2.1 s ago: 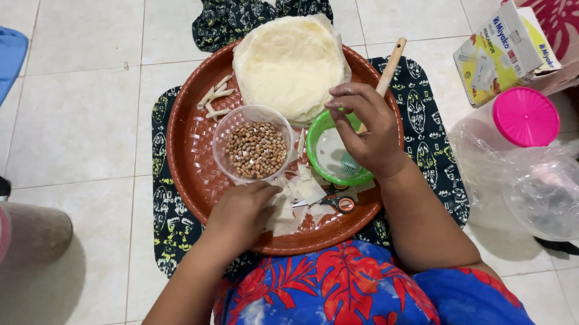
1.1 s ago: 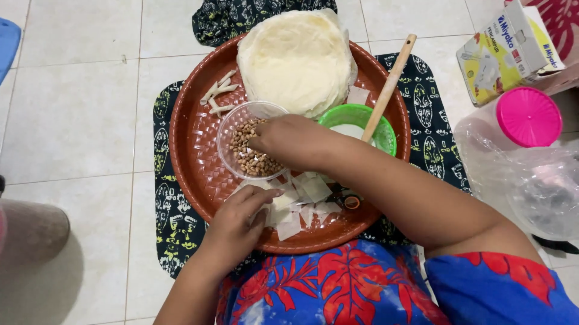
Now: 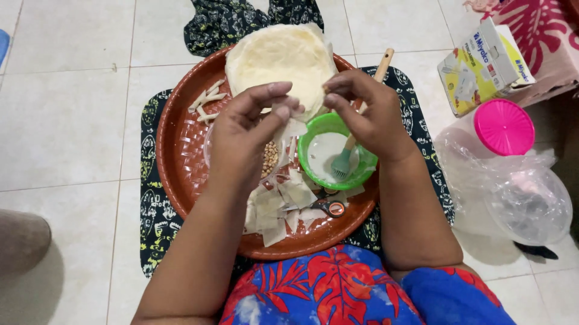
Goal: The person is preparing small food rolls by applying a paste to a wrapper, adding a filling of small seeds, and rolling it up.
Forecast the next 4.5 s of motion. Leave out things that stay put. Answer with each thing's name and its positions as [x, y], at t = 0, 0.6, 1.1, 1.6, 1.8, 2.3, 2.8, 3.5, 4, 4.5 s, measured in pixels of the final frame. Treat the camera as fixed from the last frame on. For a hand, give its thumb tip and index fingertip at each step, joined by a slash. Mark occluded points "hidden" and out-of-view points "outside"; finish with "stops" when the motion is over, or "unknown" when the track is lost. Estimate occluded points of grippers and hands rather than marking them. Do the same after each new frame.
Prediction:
small square pastry wrapper: [291, 128] [293, 115] [301, 119] [306, 129] [306, 122] [300, 113] stops
small brown peanut: [327, 91] [306, 119] [310, 114] [317, 109] [319, 108] [313, 114] hidden hidden hidden hidden
left hand: [286, 112]/[284, 86] [286, 109]/[282, 101] [299, 116]/[299, 107] [303, 128]/[305, 119] [298, 120]/[299, 111] [292, 113]/[291, 106] [287, 116]/[289, 108] [289, 117]/[297, 108] stops
right hand: [326, 98]/[325, 85] [310, 122]/[309, 114] [312, 123]/[311, 115] [319, 115]/[320, 107] [318, 112]/[321, 104] [314, 116]/[315, 108] [310, 116]/[311, 112] [305, 118]/[304, 116] stops

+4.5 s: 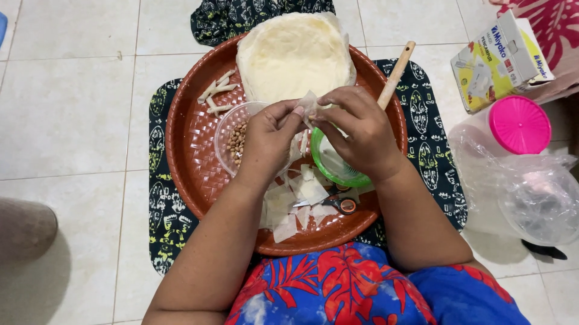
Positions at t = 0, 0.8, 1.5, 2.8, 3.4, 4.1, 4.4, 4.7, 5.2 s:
left hand: [298, 112]/[304, 101] [306, 123]/[306, 106] [314, 127]/[310, 107] [305, 121]/[311, 97] [313, 124]/[308, 89] [309, 128]/[310, 87] [310, 129]/[310, 89] [311, 127]/[306, 84] [316, 124]/[306, 86]
right hand: [315, 115]/[315, 114] [315, 117]/[319, 116] [317, 120]/[325, 116] [313, 121]/[318, 119] [316, 115]/[316, 111] [322, 118]/[316, 103] [317, 122]/[319, 118] [319, 122]/[320, 119] [320, 126]/[320, 121]

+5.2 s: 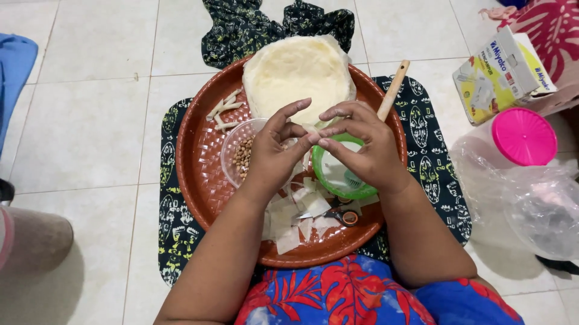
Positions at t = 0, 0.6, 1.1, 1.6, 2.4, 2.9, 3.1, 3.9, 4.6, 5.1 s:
teal silicone brush with wooden handle: [379, 124] [379, 124] [379, 124] [379, 124] [380, 123] [400, 116] [444, 110] [452, 123] [462, 128] [456, 130]
small square pastry wrapper: [312, 131] [315, 125] [311, 122] [303, 120] [308, 127] [319, 133] [314, 130] [328, 142] [329, 144] [332, 150]
left hand: [316, 138]/[306, 102] [325, 137]/[317, 123] [321, 130]/[315, 124] [305, 127]/[304, 123] [315, 132]/[309, 130] [326, 142]/[315, 135] [322, 138]/[313, 129] [330, 151]/[322, 143] [328, 154]/[323, 146] [332, 159]/[329, 151]
right hand: [319, 140]/[319, 135] [320, 134]/[322, 127] [320, 130]/[317, 124] [422, 89]/[442, 61] [381, 105]/[395, 76] [394, 120]/[389, 108] [447, 112]/[440, 106] [449, 131]/[455, 117] [471, 129]/[483, 116] [441, 137]/[451, 121]

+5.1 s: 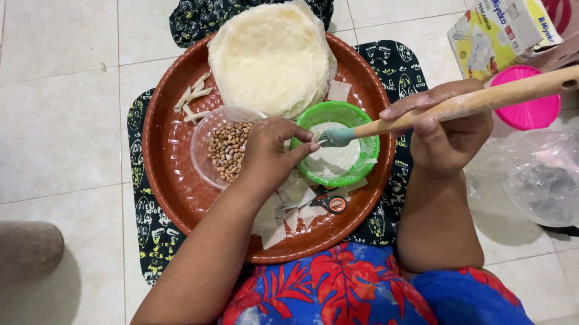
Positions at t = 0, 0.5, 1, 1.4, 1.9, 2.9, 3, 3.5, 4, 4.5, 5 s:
teal silicone brush with wooden handle: [441, 110] [392, 92] [374, 98] [364, 105] stops
small square pastry wrapper: [313, 139] [310, 130] [310, 129] [309, 123] [309, 124] [306, 128] [305, 128] [304, 134] [304, 133] [309, 128] [307, 126]
left hand: [314, 149]/[309, 141] [310, 140]/[306, 136] [305, 137]/[306, 129] [307, 134]/[305, 127] [310, 138]/[304, 130] [317, 141]/[308, 131] [318, 141]/[307, 131] [316, 145]/[300, 135] [320, 144]/[302, 134] [319, 139]/[310, 129] [314, 137]/[303, 130]
right hand: [426, 119]/[437, 99] [392, 77]/[399, 54] [381, 80]/[405, 47] [349, 98]/[343, 90] [317, 129]/[314, 120] [311, 134]/[316, 129] [313, 134]/[315, 130] [307, 145]/[307, 132] [309, 139]/[309, 134] [312, 135]/[315, 129] [315, 133]/[315, 124]

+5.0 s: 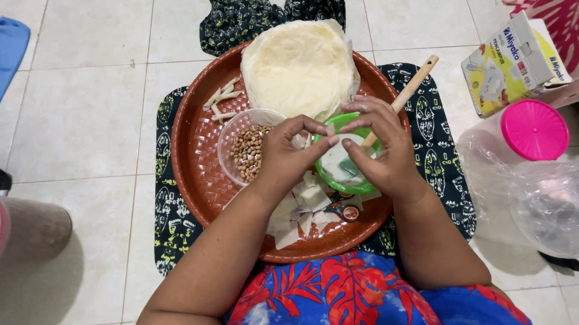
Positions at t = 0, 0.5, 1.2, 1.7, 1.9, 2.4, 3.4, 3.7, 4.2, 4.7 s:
small square pastry wrapper: [330, 132] [214, 69] [219, 82] [223, 89] stops
small square pastry wrapper: hidden hidden hidden hidden hidden [275, 212] [290, 186] [309, 171] [304, 177] [299, 172]
left hand: [337, 143]/[326, 135] [220, 81]/[195, 47] [209, 81]/[206, 58] [271, 229]/[281, 209] [271, 221]/[278, 209] [265, 230]/[274, 210] [285, 187]/[280, 167] [276, 192]/[269, 176] [303, 193]/[297, 166] [301, 184]/[294, 160]
right hand: [340, 138]/[341, 131] [355, 134]/[350, 125] [359, 132]/[354, 122] [357, 121]/[351, 118] [357, 120]/[351, 118] [355, 121]/[348, 120] [295, 198]/[290, 170] [315, 180]/[314, 153] [314, 190]/[309, 152] [315, 171]/[307, 130]

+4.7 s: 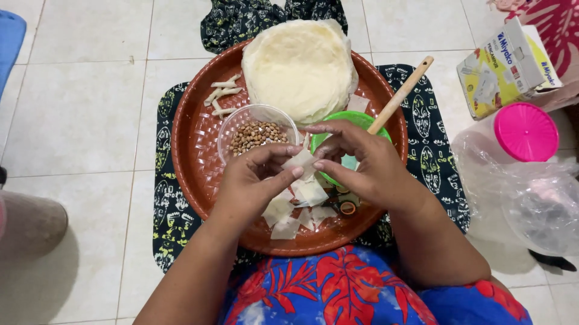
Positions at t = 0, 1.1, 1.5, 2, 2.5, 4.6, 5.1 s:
small square pastry wrapper: [301, 164] [244, 96] [234, 98] [239, 97] [247, 99] [260, 100] [260, 102]
left hand: [302, 177]/[296, 153] [245, 103]/[234, 93] [244, 107]/[232, 93] [246, 108]/[239, 93] [261, 107]/[246, 96] [269, 107]/[259, 99] [267, 108]/[260, 99]
right hand: [318, 164]/[310, 123] [266, 165]/[265, 168] [276, 153]/[253, 150] [300, 146]/[278, 120] [344, 279]/[356, 288] unknown

